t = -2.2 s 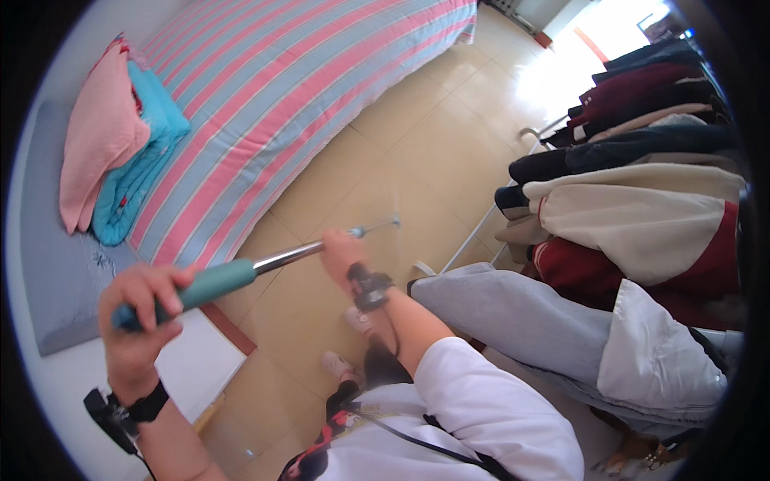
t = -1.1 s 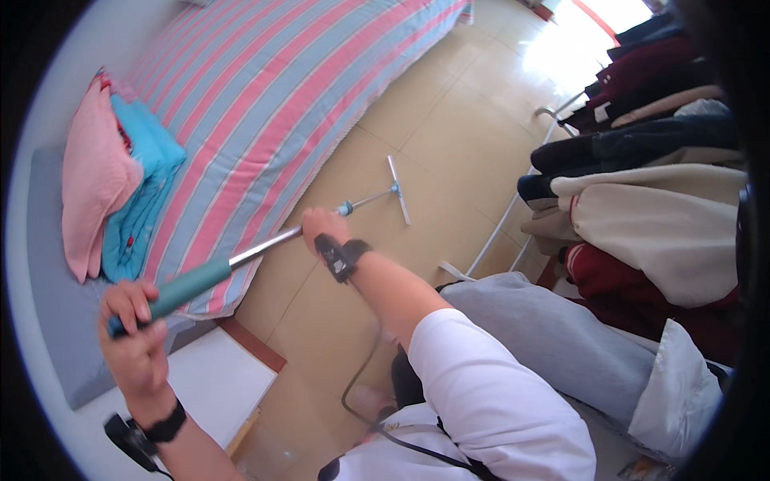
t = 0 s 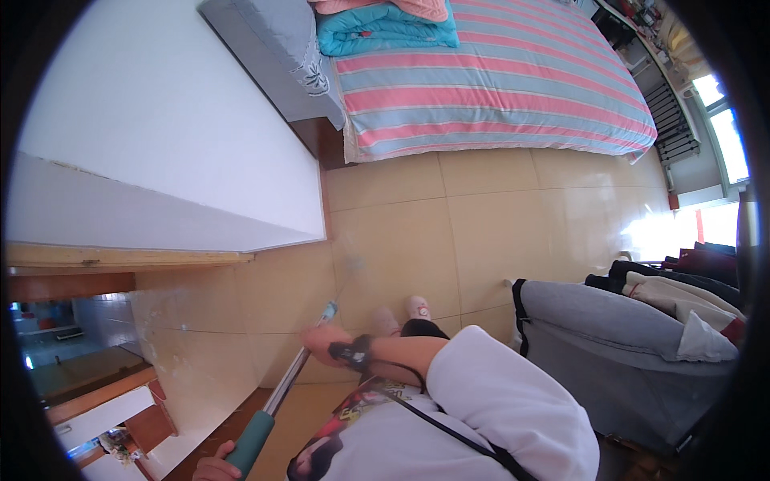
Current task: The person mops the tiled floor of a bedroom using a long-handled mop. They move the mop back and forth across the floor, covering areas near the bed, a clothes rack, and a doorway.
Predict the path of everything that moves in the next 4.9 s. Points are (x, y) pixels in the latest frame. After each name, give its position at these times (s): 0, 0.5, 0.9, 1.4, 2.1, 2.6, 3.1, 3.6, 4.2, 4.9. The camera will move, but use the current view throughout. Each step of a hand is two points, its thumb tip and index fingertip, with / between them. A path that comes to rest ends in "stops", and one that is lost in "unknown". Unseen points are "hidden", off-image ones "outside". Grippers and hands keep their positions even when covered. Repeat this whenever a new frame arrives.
long-handled mop with teal grip: (298, 361) (438, 240) (387, 270) (378, 357) (340, 322) (205, 366) (240, 350) (293, 384) (404, 389) (177, 340)
left hand: outside (413, 328)/(405, 334) (402, 391)/(388, 395) outside (252, 399)/(241, 401) (140, 432)/(128, 431) (174, 424)/(155, 421) (196, 441)/(176, 443) (323, 423)/(321, 430) (114, 366)/(104, 365)
right hand: (315, 342)/(313, 339) (442, 232)/(439, 230) (392, 259)/(386, 256) (384, 334)/(376, 331) (375, 312)/(375, 308) (239, 360)/(241, 356) (273, 331)/(273, 329) (317, 368)/(315, 362) (415, 373)/(416, 370) (208, 332)/(211, 331)

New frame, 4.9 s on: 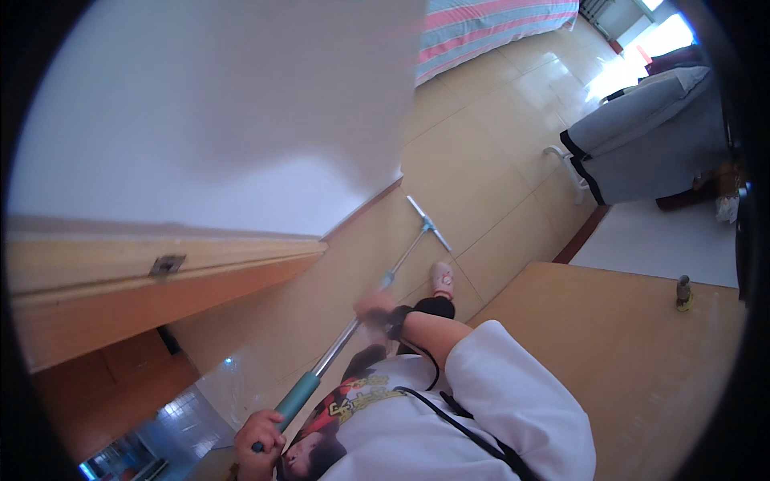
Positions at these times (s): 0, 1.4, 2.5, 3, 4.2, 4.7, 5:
long-handled mop with teal grip: (349, 332) (348, 385) (228, 449) (357, 422) (242, 470) outside outside
left hand: (285, 438)/(268, 448) outside outside (306, 480)/outside outside outside outside
right hand: (360, 314)/(363, 313) (375, 364)/(372, 362) (242, 432)/(240, 427) (385, 389)/(383, 385) (259, 451)/(260, 450) (283, 473)/(280, 472) outside

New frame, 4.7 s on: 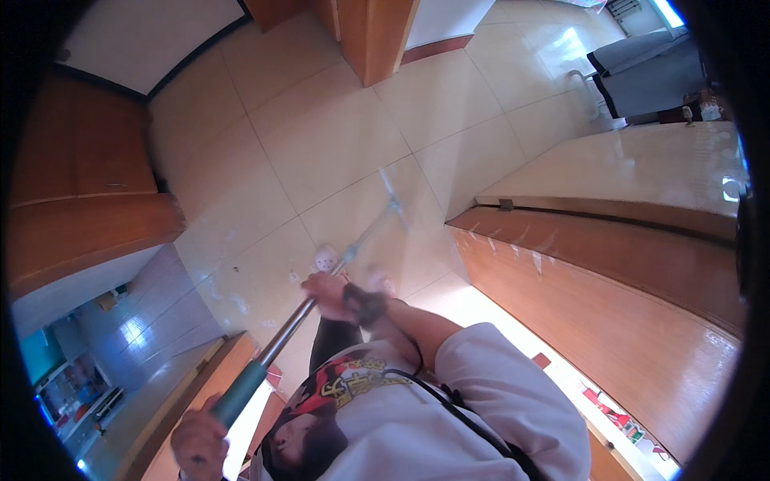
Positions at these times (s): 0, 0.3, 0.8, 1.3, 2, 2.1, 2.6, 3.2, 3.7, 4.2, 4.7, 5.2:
long-handled mop with teal grip: (302, 313) (314, 358) (344, 371) (198, 401) (159, 419) (170, 427) (165, 408) (124, 387) (188, 312) (158, 296) (95, 331) (163, 230)
left hand: (234, 442)/(214, 454) (226, 480)/outside (281, 457)/(283, 458) (156, 461)/(151, 459) outside outside (111, 452)/(116, 453) (93, 462)/(105, 464) (136, 376)/(135, 369) (100, 348)/(100, 345) (56, 371)/(58, 375) (100, 312)/(99, 313)
right hand: (318, 299)/(314, 298) (324, 338)/(321, 335) (376, 339)/(376, 341) (235, 369)/(235, 370) (200, 387)/(199, 390) (216, 403)/(213, 402) (210, 395)/(209, 392) (158, 371)/(159, 372) (249, 276)/(247, 276) (206, 280)/(206, 279) (119, 328)/(121, 328) (220, 214)/(218, 214)

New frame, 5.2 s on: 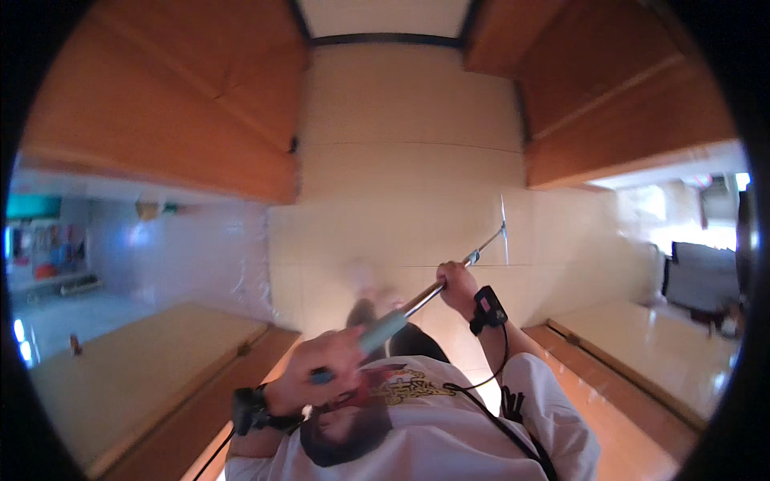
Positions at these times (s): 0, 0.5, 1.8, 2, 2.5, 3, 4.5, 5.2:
long-handled mop with teal grip: (430, 293) (381, 266) (451, 23) (479, 46) (436, 10) (475, 47) (437, 45) (427, 5)
left hand: (350, 379)/(341, 378) (304, 317)/(307, 320) outside outside/(443, 2) outside outside outside outside
right hand: (443, 281)/(441, 280) (399, 254)/(402, 255) (437, 71)/(438, 68) (473, 83)/(473, 81) (419, 65)/(419, 59) (464, 99)/(467, 96) (430, 84)/(430, 82) (423, 55)/(422, 52)

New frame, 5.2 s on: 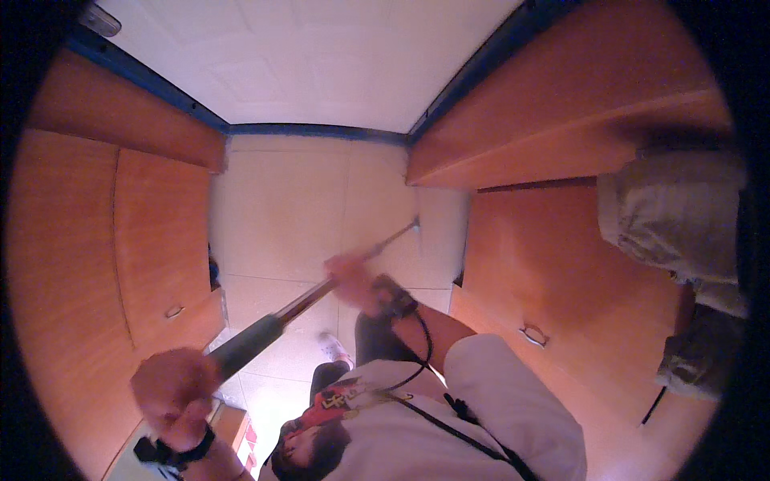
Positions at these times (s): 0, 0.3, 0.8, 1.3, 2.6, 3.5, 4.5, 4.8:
long-handled mop with teal grip: (319, 291) (272, 291) (322, 290) (237, 276) (210, 381) (284, 434) (266, 447) (246, 364)
left hand: (202, 399)/(195, 404) (161, 476)/(175, 478) (303, 459)/(299, 459) (197, 426)/(207, 422) (218, 478)/outside outside outside (262, 433)/(265, 438)
right hand: (330, 280)/(330, 277) (289, 278)/(283, 275) (330, 278)/(331, 271) (256, 255)/(257, 251) (233, 360)/(232, 358) (302, 401)/(299, 400) (281, 411)/(279, 411) (263, 323)/(259, 323)

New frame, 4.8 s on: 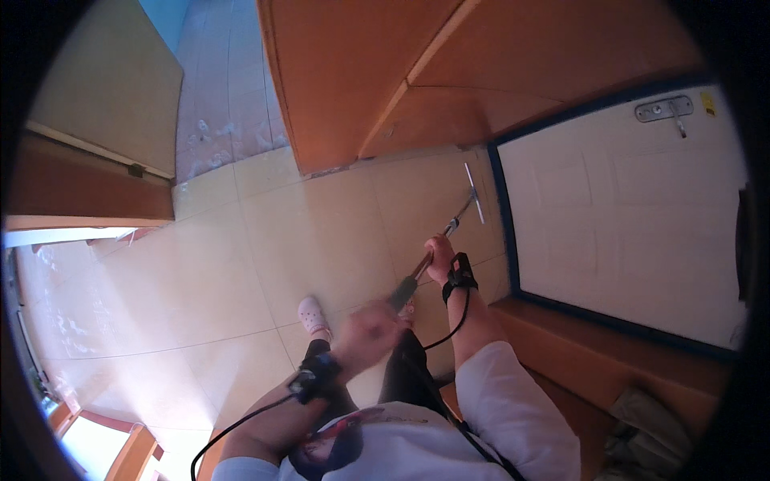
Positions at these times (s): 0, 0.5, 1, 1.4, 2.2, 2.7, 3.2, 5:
long-handled mop with teal grip: (425, 263) (242, 349) (254, 351) (326, 318) (473, 246) (399, 316) (472, 329) (275, 321)
left hand: (390, 330)/(379, 337) (136, 448)/(138, 463) outside (132, 474)/outside (448, 300)/(445, 323) outside (451, 375)/(447, 391) (156, 418)/(160, 423)
right hand: (424, 253)/(426, 251) (258, 335)/(251, 335) (222, 380)/(220, 378) (285, 350)/(280, 348) (448, 241)/(450, 241) (364, 361)/(367, 358) (448, 322)/(450, 324) (272, 297)/(275, 294)

